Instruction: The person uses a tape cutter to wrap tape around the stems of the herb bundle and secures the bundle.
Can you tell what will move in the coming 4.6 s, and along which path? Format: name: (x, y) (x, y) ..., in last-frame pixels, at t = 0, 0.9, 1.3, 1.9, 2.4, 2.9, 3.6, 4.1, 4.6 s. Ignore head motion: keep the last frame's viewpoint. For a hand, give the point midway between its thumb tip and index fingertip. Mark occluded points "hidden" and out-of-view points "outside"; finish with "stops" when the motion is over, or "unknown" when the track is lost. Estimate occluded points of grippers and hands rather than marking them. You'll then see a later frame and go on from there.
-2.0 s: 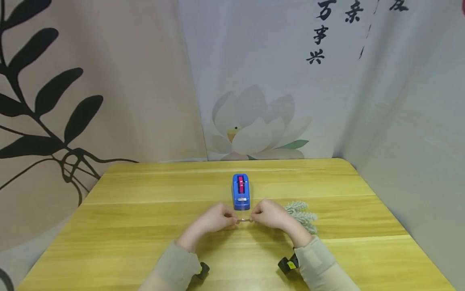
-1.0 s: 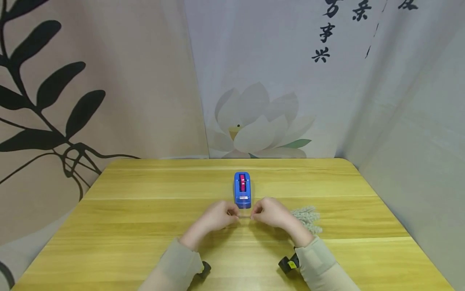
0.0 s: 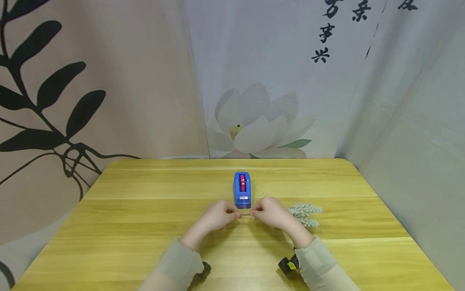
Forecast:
dried herb bundle: (299, 214) (296, 210) (294, 207) (297, 211) (296, 209) (294, 205) stops

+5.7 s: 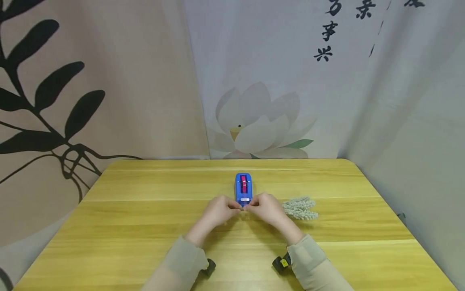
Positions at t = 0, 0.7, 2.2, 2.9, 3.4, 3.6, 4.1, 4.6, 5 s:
left hand: (237, 210) (235, 210) (236, 185) (236, 185) (236, 185) (236, 185) (237, 186) (232, 189) (231, 200)

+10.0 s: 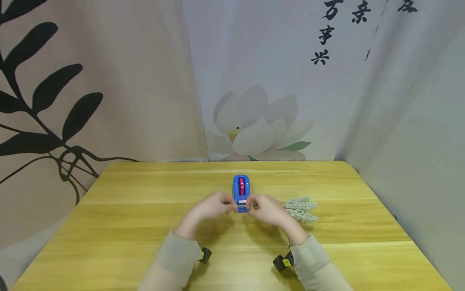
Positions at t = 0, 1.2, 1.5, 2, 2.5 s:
dried herb bundle: (294, 209) (270, 202) (270, 209) (268, 220) (269, 223)
left hand: (232, 210) (228, 208) (225, 213) (219, 221) (213, 227)
right hand: (245, 211) (258, 207) (261, 213) (261, 223) (261, 226)

